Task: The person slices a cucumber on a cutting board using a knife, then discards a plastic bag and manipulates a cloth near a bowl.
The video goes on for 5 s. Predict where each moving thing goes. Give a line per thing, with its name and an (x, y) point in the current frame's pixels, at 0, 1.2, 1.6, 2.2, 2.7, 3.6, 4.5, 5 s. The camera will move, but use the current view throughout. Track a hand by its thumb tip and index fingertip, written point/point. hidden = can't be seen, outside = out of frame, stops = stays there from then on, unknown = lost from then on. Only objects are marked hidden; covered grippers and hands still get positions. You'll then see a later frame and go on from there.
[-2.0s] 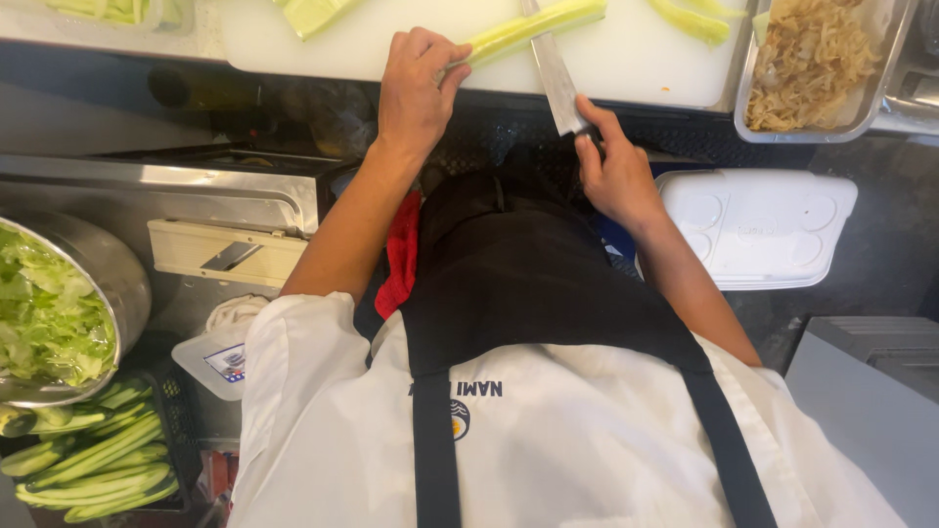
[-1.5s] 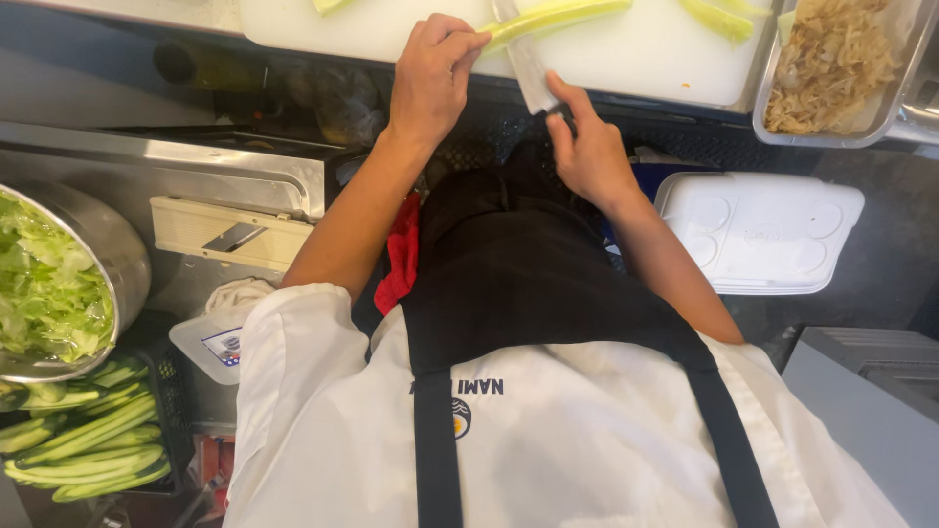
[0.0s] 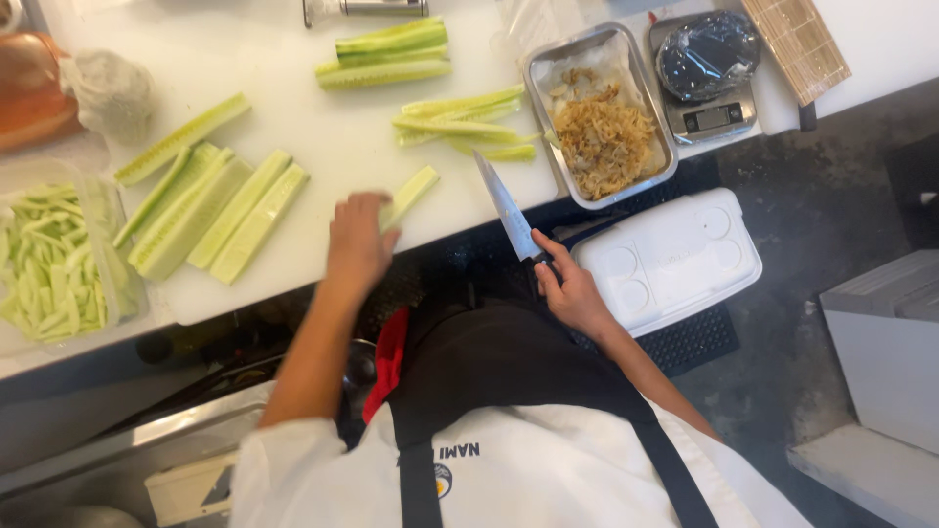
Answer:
kitchen knife: (514, 220) (491, 205) (484, 195) (483, 198) (446, 207) (483, 216) (446, 227) (425, 238)
peeled cucumber quarter: (399, 205) (268, 245) stops
peeled cucumber quarter: (182, 139) (184, 138) (314, 126) (388, 218) stops
left hand: (397, 230)/(388, 200) (221, 137)/(206, 119) (314, 146)/(323, 121) (389, 237)/(374, 212) (386, 238)/(366, 216) (413, 211)/(409, 200) (360, 234)/(360, 229) (346, 244)/(345, 238)
right hand: (537, 266)/(535, 228) (517, 254)/(515, 216) (507, 250)/(505, 210) (504, 247)/(504, 209) (478, 258)/(474, 217) (507, 263)/(503, 226) (478, 260)/(468, 227) (461, 276)/(450, 241)

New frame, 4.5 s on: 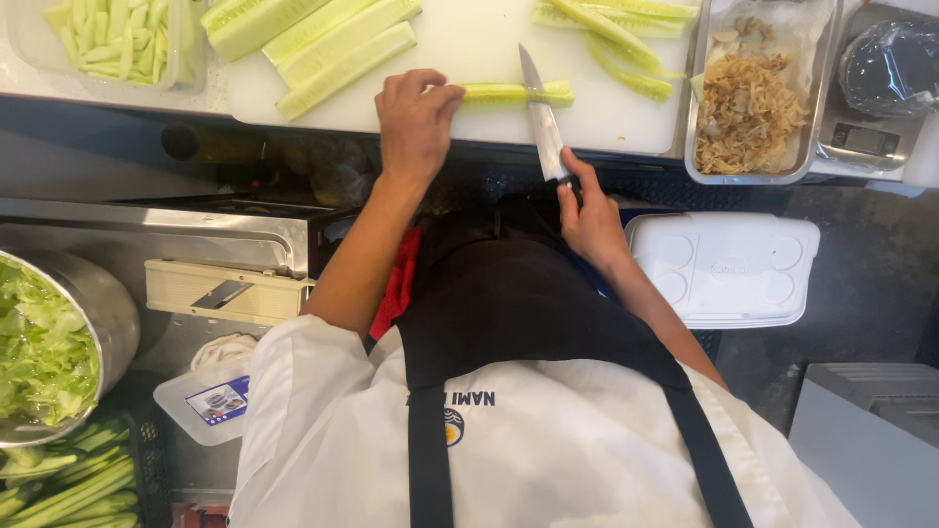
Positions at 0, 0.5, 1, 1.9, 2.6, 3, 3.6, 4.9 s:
kitchen knife: (546, 135) (521, 136) (488, 131) (399, 89) (535, 154) (607, 123) (622, 119) (581, 91)
peeled cucumber quarter: (496, 94) (494, 96) (487, 101) (506, 95) (543, 96) (500, 110) (370, 28) (347, 67)
left hand: (459, 100)/(461, 95) (439, 104)/(442, 97) (429, 106)/(430, 99) (503, 111)/(505, 81) (642, 22)/outside (481, 129)/(480, 122) (373, 52)/(362, 38) (504, 106)/(507, 76)
right hand: (562, 184)/(568, 145) (540, 192)/(545, 151) (515, 192)/(517, 151) (453, 176)/(457, 142) (558, 203)/(560, 157) (606, 186)/(621, 146) (619, 188)/(636, 146) (594, 158)/(601, 113)

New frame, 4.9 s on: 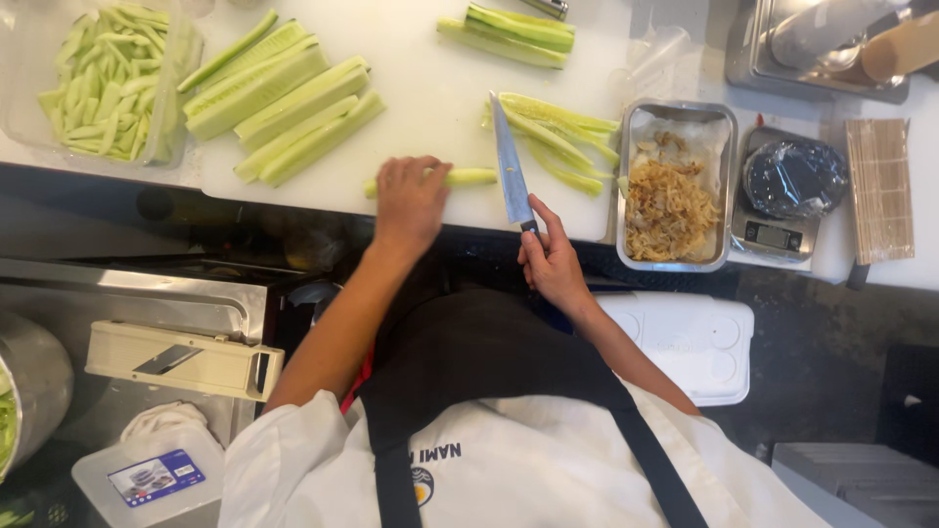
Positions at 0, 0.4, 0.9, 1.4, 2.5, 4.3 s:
kitchen knife: (512, 179) (528, 193) (516, 217) (504, 206) (440, 211) (515, 226)
peeled cucumber quarter: (431, 180) (424, 176) (426, 176) (425, 176) (425, 177) (301, 141)
left hand: (443, 188)/(445, 164) (452, 182)/(458, 169) (460, 183)/(460, 176) (460, 183)/(457, 176) (365, 184)/(358, 180) (434, 183)/(427, 150)
right hand: (525, 236)/(530, 198) (535, 250)/(546, 213) (528, 269)/(534, 234) (517, 256)/(523, 221) (461, 256)/(463, 221) (518, 278)/(530, 243)

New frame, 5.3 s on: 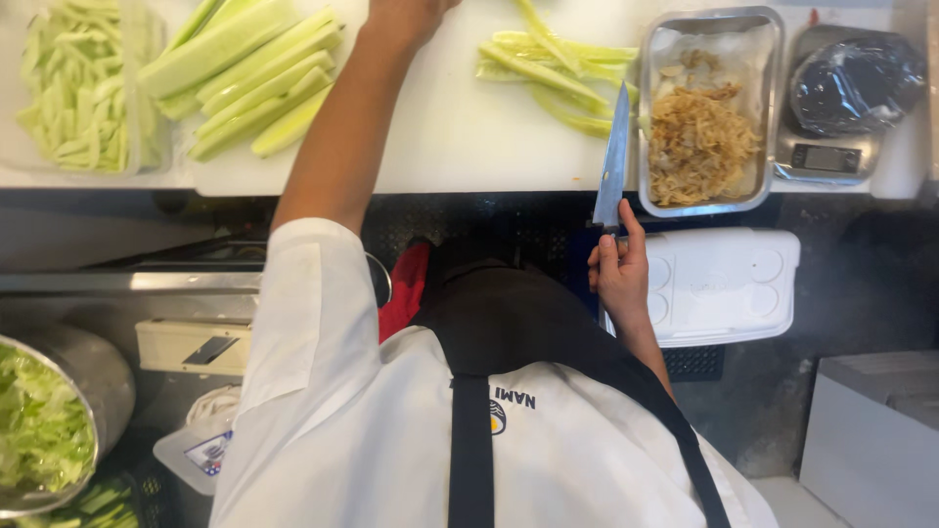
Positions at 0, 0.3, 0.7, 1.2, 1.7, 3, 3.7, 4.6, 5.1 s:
kitchen knife: (612, 176) (622, 176) (547, 146) (509, 172) (498, 165) (449, 183) (377, 199) (407, 218) (626, 196)
peeled cucumber quarter: hidden hidden (413, 91) (404, 158) (407, 158) (399, 163) (398, 163) (327, 126) (327, 138)
right hand: (602, 239)/(622, 204) (612, 236)/(631, 203) (560, 209)/(566, 167) (530, 226)/(530, 185) (521, 216)/(519, 177) (484, 232)/(478, 194) (423, 242)/(410, 204) (457, 257)/(441, 220) (606, 256)/(635, 223)

